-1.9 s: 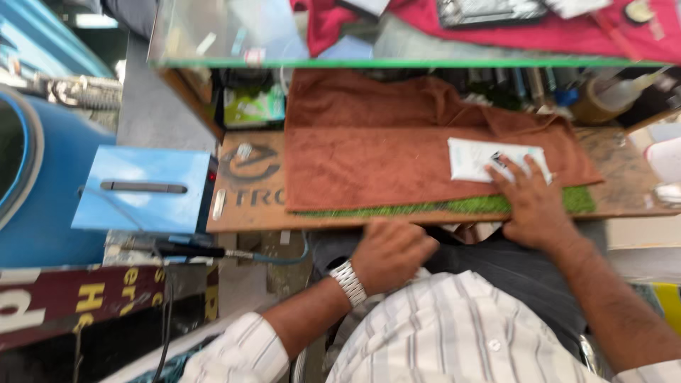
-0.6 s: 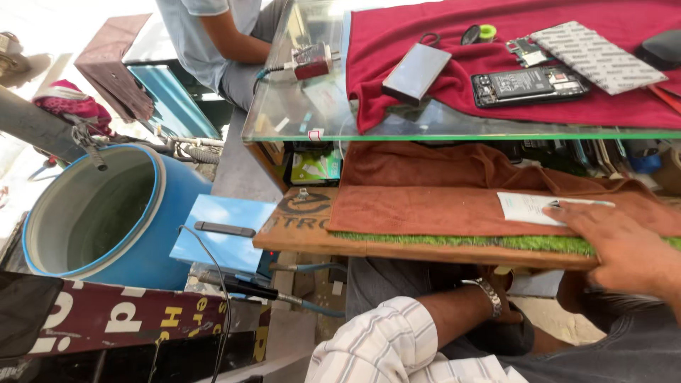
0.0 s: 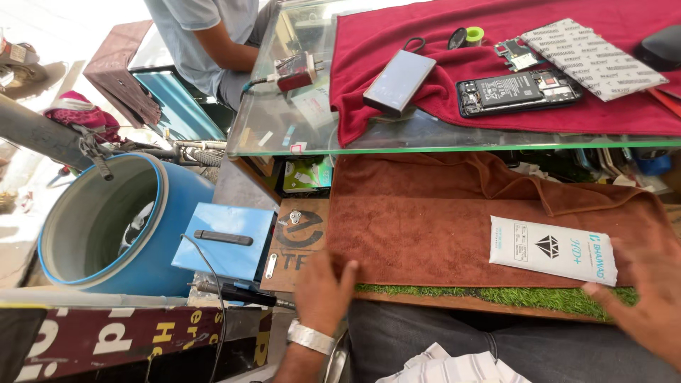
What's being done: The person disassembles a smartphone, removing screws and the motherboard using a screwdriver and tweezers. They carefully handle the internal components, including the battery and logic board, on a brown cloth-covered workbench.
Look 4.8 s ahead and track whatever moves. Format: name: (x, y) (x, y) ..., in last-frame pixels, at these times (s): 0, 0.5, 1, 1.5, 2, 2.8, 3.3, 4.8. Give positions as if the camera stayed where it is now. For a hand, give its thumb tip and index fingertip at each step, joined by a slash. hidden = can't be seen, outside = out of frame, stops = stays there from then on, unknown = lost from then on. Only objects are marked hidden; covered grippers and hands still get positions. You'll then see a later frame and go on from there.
brown cloth: (479, 226) (505, 235) (486, 246) (481, 240) stops
white pouch with diamond logo: (552, 250) (552, 250) (552, 250) (552, 279) (467, 257) (455, 258) (385, 247) hidden
opened phone frame with yellow-edged battery: hidden hidden hidden hidden hidden (499, 276) (498, 268) (469, 261)
black phone motherboard: hidden hidden hidden hidden hidden (507, 273) (498, 264) (481, 259)
left hand: (358, 261)/(341, 257) (354, 245)/(343, 245) (324, 279)/(315, 284) (464, 295)/(457, 266) (498, 298)/(517, 238) (473, 294)/(491, 237) (400, 276)/(405, 232) outside/(656, 62)
right hand: (590, 287)/(617, 245) (669, 312)/(675, 310) (671, 352)/(679, 355) (602, 303)/(617, 309) (517, 275)/(512, 272) (541, 271)/(542, 278) (550, 263)/(548, 267) (546, 266)/(547, 270)

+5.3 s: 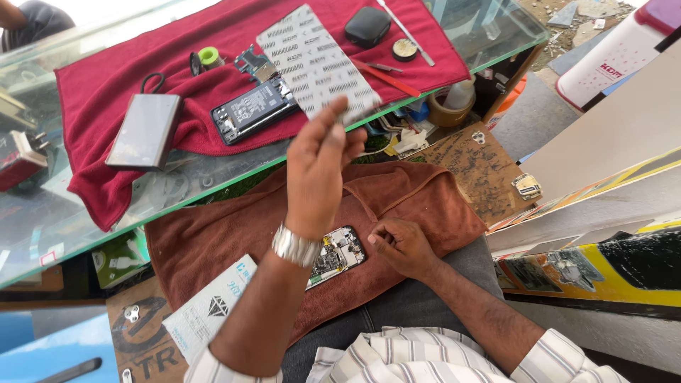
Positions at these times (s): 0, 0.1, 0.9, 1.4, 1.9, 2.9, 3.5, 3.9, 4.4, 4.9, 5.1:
white pouch with diamond logo: (216, 309) (216, 309) (216, 309) (216, 309) (205, 339) (200, 319) stops
flat grey packet with printed pattern: (317, 66) (322, 101) (338, 270) (344, 271) (351, 256) (253, 273) (253, 267) stops
left hand: (336, 129)/(342, 103) (337, 183)/(350, 155) (310, 318)/(304, 293) (305, 300)/(310, 300) (283, 319)/(262, 299) (285, 292)/(250, 274) (295, 274)/(290, 268) (294, 273)/(290, 270) (330, 263)/(329, 256) (367, 275)/(355, 283) (365, 275)/(350, 285)
right hand: (370, 237)/(376, 239) (371, 240)/(376, 241) (376, 235)/(371, 228) (387, 247)/(383, 233) (378, 238)/(368, 219) (297, 242)/(286, 223) (379, 240)/(371, 237) (363, 246)/(361, 241) (359, 249)/(360, 242) (373, 272)/(364, 267) (374, 270)/(368, 266)

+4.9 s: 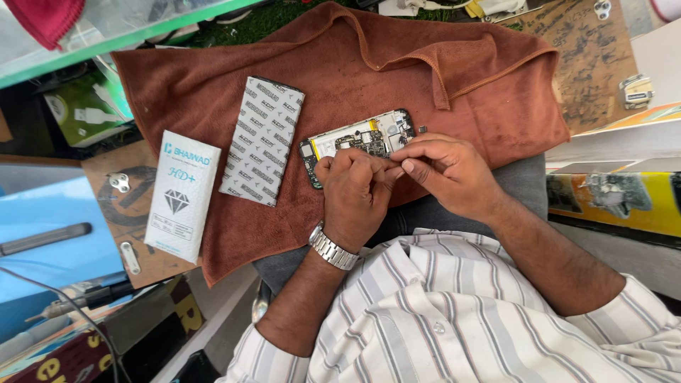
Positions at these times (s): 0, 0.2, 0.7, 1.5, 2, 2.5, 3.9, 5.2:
opened phone frame with yellow-edged battery: (356, 145) (356, 145) (358, 145) (360, 98) (357, 106) (351, 115) (295, 150) (310, 133)
black phone motherboard: (360, 144) (360, 144) (360, 144) (360, 144) (360, 144) (360, 144) (373, 148) (310, 58)
tiny dark phone component: (396, 161) (394, 161) (418, 113) stops
left hand: (401, 171)/(384, 178) (399, 170)/(377, 179) (351, 185)/(324, 116) (327, 97)/(334, 70) (316, 107)/(328, 83) (342, 147)/(315, 96) (305, 168)/(295, 140) (298, 120)/(308, 100)
right hand: (408, 167)/(396, 159) (404, 164)/(395, 157) (441, 117)/(443, 108) (427, 127)/(428, 120) (427, 129)/(427, 123) (401, 119)/(416, 95) (390, 160)/(382, 135) (349, 47)/(339, 30)

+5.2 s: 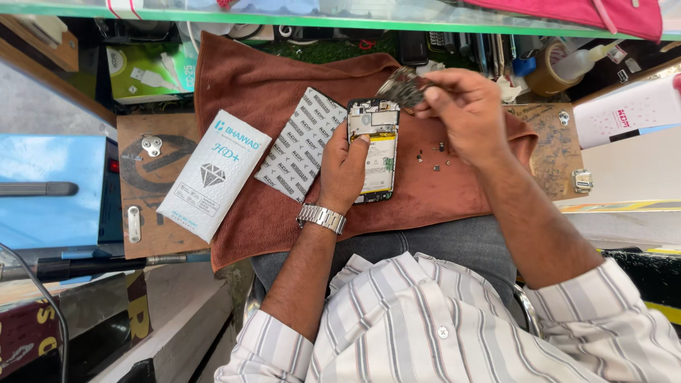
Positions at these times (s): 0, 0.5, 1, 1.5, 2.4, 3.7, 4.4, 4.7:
black phone motherboard: (404, 88) (373, 118) (372, 120) (373, 120) (374, 119) (383, 121) stops
left hand: (363, 138)/(372, 125) (364, 138)/(372, 130) (354, 141)/(367, 131) (353, 142)/(368, 131) (353, 132)/(369, 132) (359, 130)/(374, 144) (364, 131)/(375, 146) (371, 138)/(381, 137)
right hand: (430, 90)/(425, 77) (398, 108)/(390, 100) (401, 110)/(392, 103) (399, 110)/(388, 106) (395, 110)/(394, 101) (403, 113)/(393, 112) stops

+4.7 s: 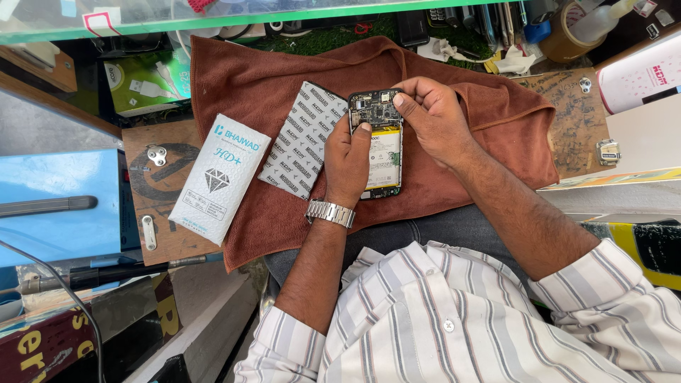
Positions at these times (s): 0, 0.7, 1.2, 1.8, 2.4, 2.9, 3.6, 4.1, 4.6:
small square camera module: (441, 151) (441, 151) (441, 151) (441, 151) (441, 151) (441, 151) (447, 154) (457, 126) (435, 131)
left hand: (365, 124)/(376, 122) (371, 126)/(377, 124) (370, 124)/(371, 118) (373, 126)/(368, 118) (380, 124)/(376, 115) (388, 128)/(377, 121) (383, 128)/(377, 122) stops
right hand: (398, 96)/(389, 95) (400, 97)/(391, 96) (400, 96)/(391, 95) (390, 124)/(390, 95) (394, 122)/(393, 100) (456, 148)/(454, 142) (448, 162)/(448, 151) (472, 127)/(456, 126) (446, 132)/(442, 126)

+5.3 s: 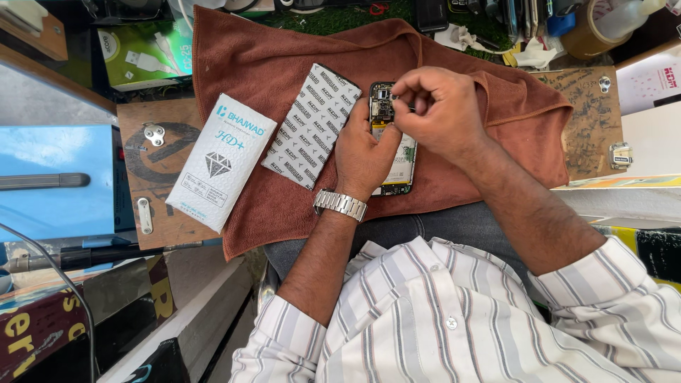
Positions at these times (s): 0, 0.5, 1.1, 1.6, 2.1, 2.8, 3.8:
opened phone frame with yellow-edged battery: (394, 138) (393, 138) (396, 140) (400, 155) (397, 172) stops
black phone motherboard: (387, 102) (386, 103) (401, 105) (416, 122) (422, 147) (419, 154) (422, 157)
tiny dark phone component: (467, 124) (467, 124) (467, 124) (467, 124) (467, 124) (414, 132) (412, 133)
left hand: (398, 123)/(384, 112) (394, 126)/(384, 113) (398, 124)/(393, 113) (406, 134)/(400, 125) (406, 164)/(409, 120) (410, 166)/(406, 135) (408, 137)/(402, 135)
right hand: (398, 104)/(399, 94) (387, 102)/(387, 87) (475, 102)/(473, 91) (477, 149)/(474, 131) (473, 141)/(473, 136) (419, 133)/(415, 130) (418, 136)/(413, 127)

